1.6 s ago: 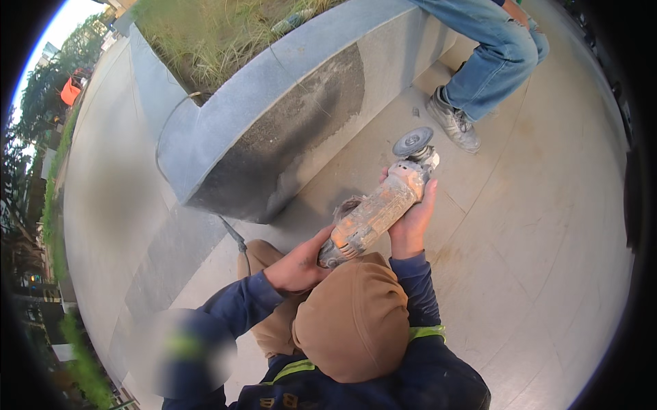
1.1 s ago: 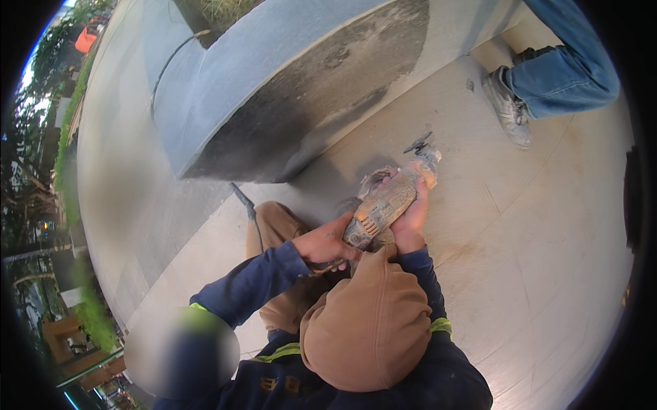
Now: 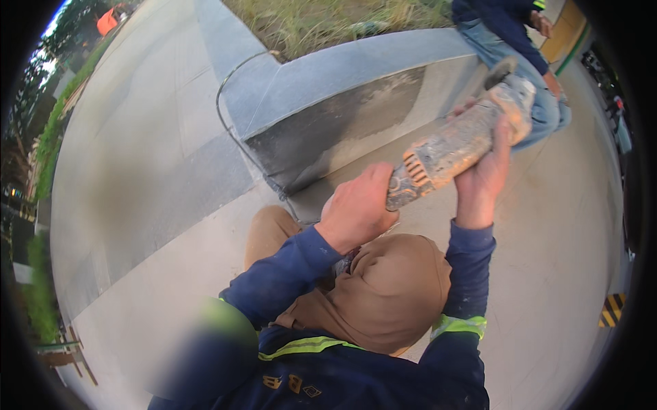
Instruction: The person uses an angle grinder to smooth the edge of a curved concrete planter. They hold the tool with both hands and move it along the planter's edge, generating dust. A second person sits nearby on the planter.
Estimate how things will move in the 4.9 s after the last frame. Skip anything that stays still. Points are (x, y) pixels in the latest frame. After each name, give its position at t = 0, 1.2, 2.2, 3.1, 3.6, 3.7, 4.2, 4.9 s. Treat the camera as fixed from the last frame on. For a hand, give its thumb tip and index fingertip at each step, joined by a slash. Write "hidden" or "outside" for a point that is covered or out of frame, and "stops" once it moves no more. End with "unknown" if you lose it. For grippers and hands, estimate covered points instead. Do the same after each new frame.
dusty orange angle grinder: (459, 143) (401, 165) (395, 142) (399, 135) (399, 139) (400, 136) (400, 137) (405, 132)
left hand: (394, 208)/(388, 174) (359, 200)/(344, 180) (279, 145)/(280, 101) (283, 139)/(277, 99) stops
right hand: (497, 117)/(489, 103) (418, 152)/(429, 148) (415, 118)/(424, 120) (416, 111)/(425, 113) (415, 116)/(425, 121) (417, 114)/(427, 119) (414, 116)/(423, 121) (417, 111)/(428, 116)

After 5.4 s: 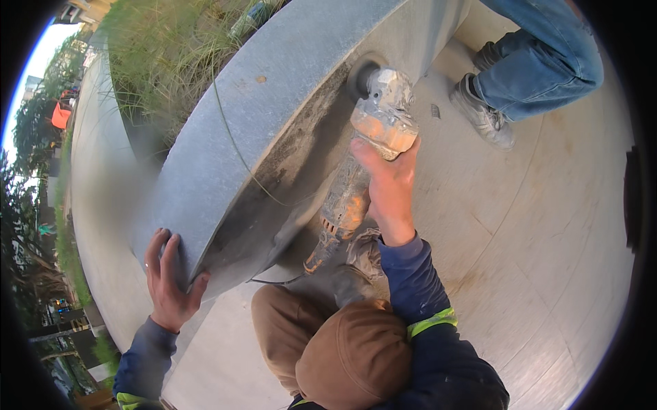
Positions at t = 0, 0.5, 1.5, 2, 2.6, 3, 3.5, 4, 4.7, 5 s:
dusty orange angle grinder: (355, 181) (362, 179) (360, 167) (354, 170) (353, 177) (352, 180) (357, 185) (352, 185) (353, 172) (350, 178)
left hand: (203, 274)/(171, 235) (307, 275)/(289, 245) (340, 255)/(309, 230) (341, 261)/(308, 232) (338, 266)/(307, 238) (330, 264)/(301, 241) (341, 260)/(311, 235) (335, 264)/(308, 240) (335, 260)/(305, 232) (334, 263)/(304, 238)
right hand: (359, 138)/(388, 121) (366, 137)/(389, 125) (364, 128)/(391, 114) (352, 138)/(385, 119) (355, 148)/(388, 132) (357, 149)/(386, 137) (365, 152)/(387, 147) (358, 150)/(384, 143) (358, 141)/(387, 127) (358, 142)/(384, 133)

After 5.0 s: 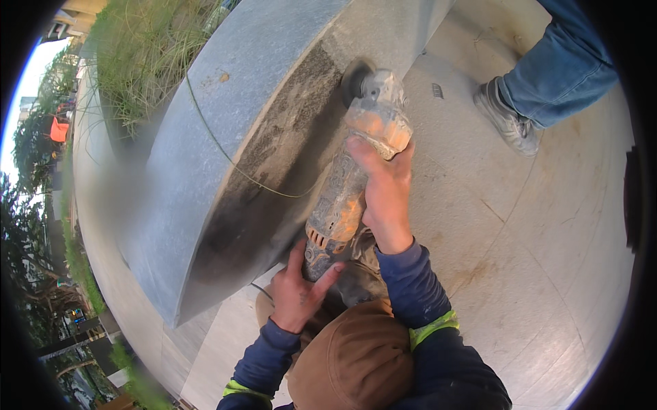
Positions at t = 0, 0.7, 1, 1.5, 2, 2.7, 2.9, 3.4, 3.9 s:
dusty orange angle grinder: (349, 176) (362, 186) (429, 192) (437, 197) (400, 191) (348, 160) (351, 167) (351, 164) (351, 176)
left hand: (336, 268)/(303, 242) (343, 271)/(311, 243) (387, 252)/(380, 243) (407, 105)/(394, 95) (375, 277)/(342, 253) (328, 259)/(309, 234) (326, 261)/(310, 238) (322, 262)/(309, 237) (324, 269)/(310, 245)
right hand: (354, 138)/(384, 124) (368, 152)/(396, 134) (461, 156)/(456, 141) (476, 161)/(470, 150) (427, 156)/(417, 138) (352, 132)/(382, 111) (354, 136)/(383, 117) (354, 128)/(384, 111) (353, 138)/(383, 124)

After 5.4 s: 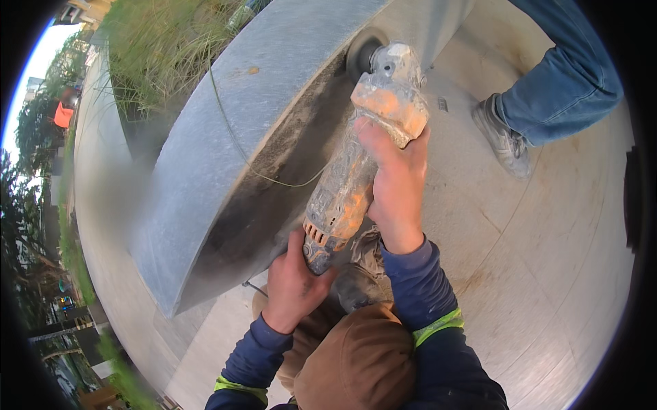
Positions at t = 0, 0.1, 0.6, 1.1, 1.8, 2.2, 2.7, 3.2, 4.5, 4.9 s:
dusty orange angle grinder: (357, 161) (356, 173) (347, 168) (358, 167) (354, 172) (351, 170) (349, 179) stops
left hand: (325, 264)/(310, 234) (324, 269)/(310, 237) (319, 268)/(304, 238) (325, 272)/(307, 233) (319, 268)/(305, 236) (317, 271)/(304, 238) (318, 274)/(302, 239) (320, 274)/(303, 238) (315, 276)/(303, 250) (314, 274)/(303, 245)
right hand: (363, 121)/(394, 106) (364, 133)/(390, 121) (355, 138)/(382, 119) (380, 127)/(402, 109) (375, 123)/(405, 108) (373, 123)/(404, 108) (368, 130)/(398, 119) (367, 129)/(397, 119) (363, 140)/(392, 132) (365, 135)/(397, 125)

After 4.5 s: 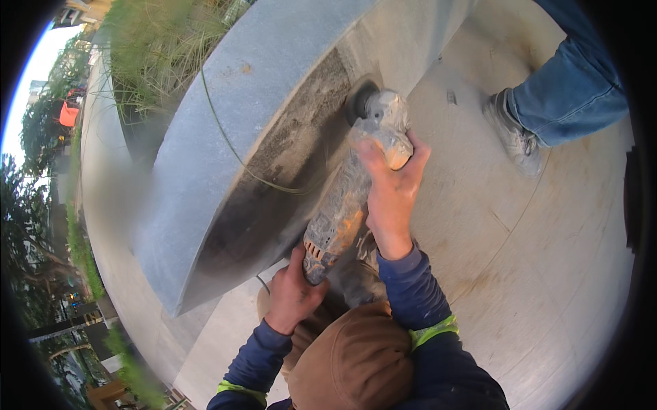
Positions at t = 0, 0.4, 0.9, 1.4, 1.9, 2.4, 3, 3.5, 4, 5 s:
dusty orange angle grinder: (352, 186) (352, 183) (355, 175) (364, 191) (372, 211) (383, 221) (414, 283) (455, 321) (446, 317) (441, 319)
left hand: (318, 278)/(307, 252) (318, 276)/(306, 247) (323, 273)/(309, 243) (325, 279)/(311, 254) (331, 292)/(314, 261) (330, 288)/(308, 261) (326, 326)/(300, 309) (338, 358)/(320, 356) (333, 361)/(322, 348) (330, 353)/(305, 345)
right hand: (367, 142)/(399, 131) (369, 138)/(403, 125) (372, 126)/(412, 109) (380, 152)/(418, 136) (393, 180)/(436, 157) (423, 221)/(448, 162) (530, 259)/(480, 215) (556, 306)/(504, 240) (549, 296)/(487, 234) (547, 325)/(492, 240)

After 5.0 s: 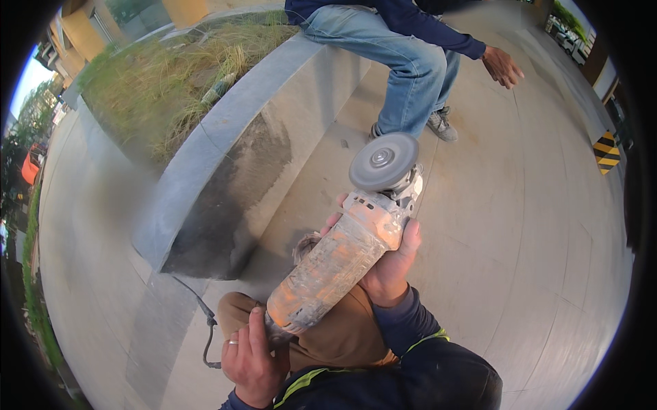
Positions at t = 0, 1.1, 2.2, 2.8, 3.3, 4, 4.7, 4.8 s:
dusty orange angle grinder: (343, 252) (338, 251) (338, 253) (340, 256) (337, 255) (340, 256) (346, 264) (346, 265)
right hand: (426, 220)/(353, 191) (428, 217)/(345, 190) (430, 218)/(346, 191) (431, 218)/(347, 191) (429, 217)/(345, 191) (429, 219)/(350, 189) (462, 142)/(421, 159) (459, 143)/(420, 160)

